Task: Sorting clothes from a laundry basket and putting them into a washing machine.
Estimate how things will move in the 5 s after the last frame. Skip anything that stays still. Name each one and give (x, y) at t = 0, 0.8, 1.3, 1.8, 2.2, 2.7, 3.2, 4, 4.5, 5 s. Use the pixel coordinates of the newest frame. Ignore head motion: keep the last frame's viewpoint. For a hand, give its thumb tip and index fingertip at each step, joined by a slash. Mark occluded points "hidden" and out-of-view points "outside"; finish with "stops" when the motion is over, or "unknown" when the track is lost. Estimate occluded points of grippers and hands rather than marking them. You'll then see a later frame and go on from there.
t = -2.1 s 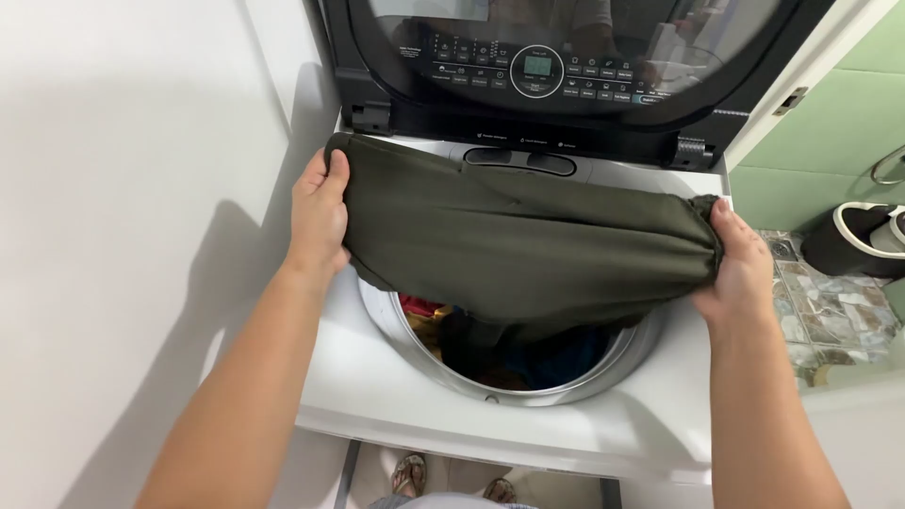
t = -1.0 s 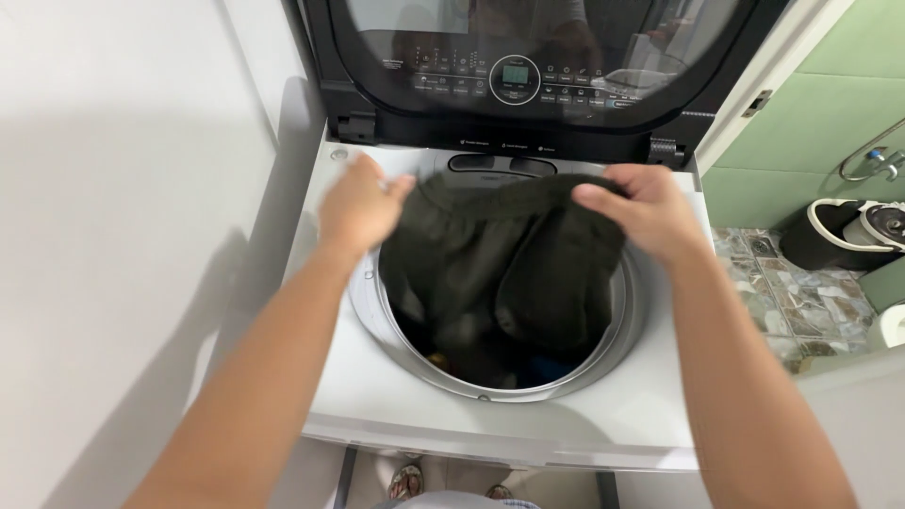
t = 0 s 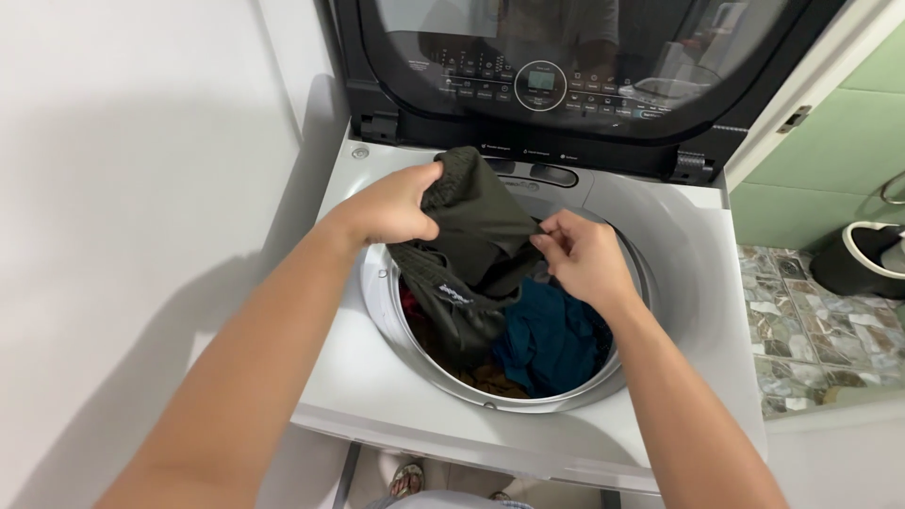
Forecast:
olive green shorts: (467, 254) (481, 273) (478, 271) (482, 253) (485, 255) (527, 251) (462, 264) (479, 288) (486, 308) (566, 279)
left hand: (431, 232)/(452, 175) (512, 248)/(524, 197) (457, 205)/(478, 212) (419, 190)/(439, 181) (429, 196)/(440, 181) (437, 266)/(460, 224) (479, 243)/(479, 237) (479, 287)/(478, 238) (486, 268)/(488, 256) (440, 218)/(453, 220)
right hand: (536, 239)/(543, 234) (533, 200)/(499, 195) (551, 209)/(521, 200) (536, 298)/(539, 258) (526, 275)/(518, 247) (606, 206)/(578, 214) (507, 240)/(481, 226) (531, 246)/(527, 253) (481, 318)/(497, 268) (691, 207)/(677, 208)

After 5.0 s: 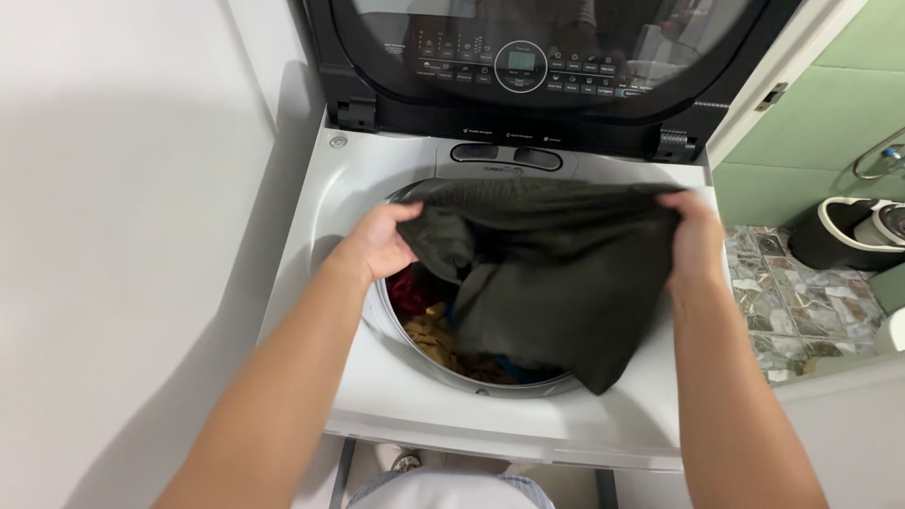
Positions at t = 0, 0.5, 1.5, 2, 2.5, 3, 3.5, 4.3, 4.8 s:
olive green shorts: (552, 269) (520, 249) (482, 229) (467, 266) (484, 262) (531, 224) (478, 277) (477, 277) (463, 297)
left hand: (425, 211)/(438, 213) (508, 193)/(550, 206) (360, 150)/(394, 164) (499, 192)/(509, 194) (465, 185)/(494, 195) (475, 322)/(471, 303) (438, 257)/(464, 216) (430, 272)/(430, 241) (473, 231)/(459, 221)
right hand: (672, 194)/(659, 195) (506, 211)/(476, 211) (669, 194)/(682, 203) (492, 232)/(480, 227) (469, 267)/(462, 266) (567, 118)/(554, 125) (547, 243)/(539, 240) (537, 224)/(539, 225) (479, 264)/(483, 258)

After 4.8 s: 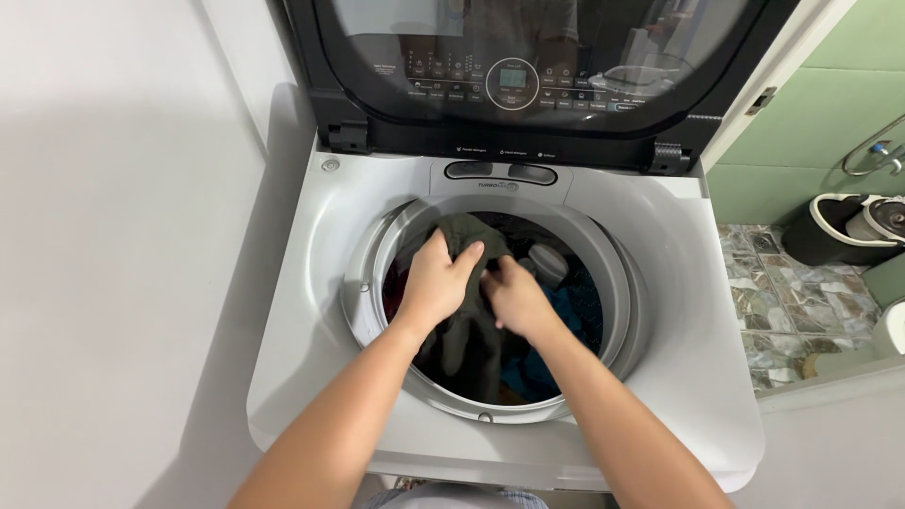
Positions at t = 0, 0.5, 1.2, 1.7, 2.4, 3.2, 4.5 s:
olive green shorts: (471, 311) (500, 314) (565, 275) (523, 199) (460, 345) stops
left hand: (479, 244)/(463, 233) (494, 273)/(497, 265) (436, 314)/(424, 290) (435, 141)/(402, 150) (447, 262)/(462, 260) outside outside
right hand: (485, 274)/(488, 267) (483, 282)/(476, 277) (682, 147)/(676, 155) (699, 141)/(680, 151) (568, 319)/(558, 308) outside outside

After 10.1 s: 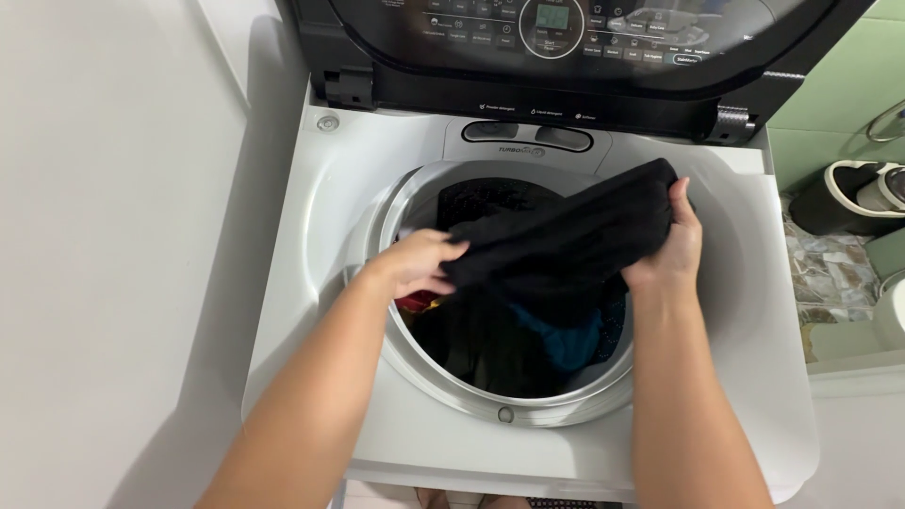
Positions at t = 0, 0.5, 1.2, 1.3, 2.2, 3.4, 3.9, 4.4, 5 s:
black garment: (559, 247) (456, 235) (461, 255) (484, 236) (547, 236) (488, 247) (468, 272) (503, 242) (507, 228)
left hand: (466, 243)/(472, 245) (397, 170)/(462, 173) (456, 223)/(466, 210) (449, 230)/(472, 202) (497, 256)/(508, 256) (429, 214)/(448, 219) (425, 189)/(474, 210) (390, 168)/(420, 185) (387, 174)/(398, 152)
right hand: (686, 176)/(644, 170) (534, 211)/(528, 241) (544, 208)/(519, 207) (627, 169)/(583, 172) (644, 181)/(600, 171) (580, 231)/(557, 235) (604, 201)/(582, 214) (644, 197)/(605, 196) (634, 204)/(630, 206)

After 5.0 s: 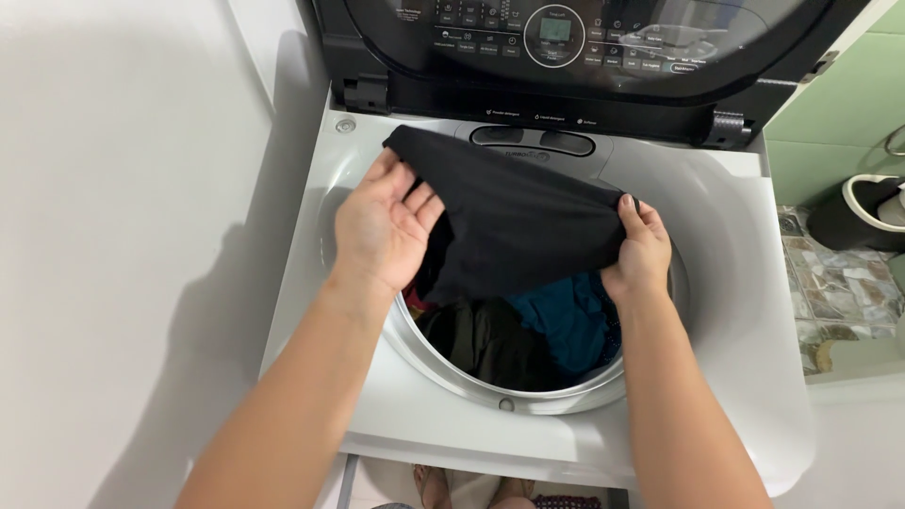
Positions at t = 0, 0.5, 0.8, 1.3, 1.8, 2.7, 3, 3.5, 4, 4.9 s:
black garment: (506, 219) (493, 216) (502, 249) (456, 296) (517, 270) (508, 271) (551, 196) (472, 223) (506, 232) (487, 319)
left hand: (395, 166)/(405, 147) (437, 181)/(425, 143) (404, 144)/(445, 162) (462, 216)/(457, 199) (530, 180)/(569, 171) (480, 201)/(436, 170) (487, 277)/(480, 239) (398, 146)/(445, 130) (443, 154)/(509, 147) (502, 142)/(528, 248)
right hand: (627, 198)/(624, 200) (606, 200)/(600, 194) (617, 192)/(611, 189) (506, 250)/(496, 247) (508, 219)/(482, 209) (577, 209)/(538, 200) (629, 164)/(569, 145) (609, 232)/(577, 245) (478, 261)/(448, 282) (519, 299)/(490, 268)

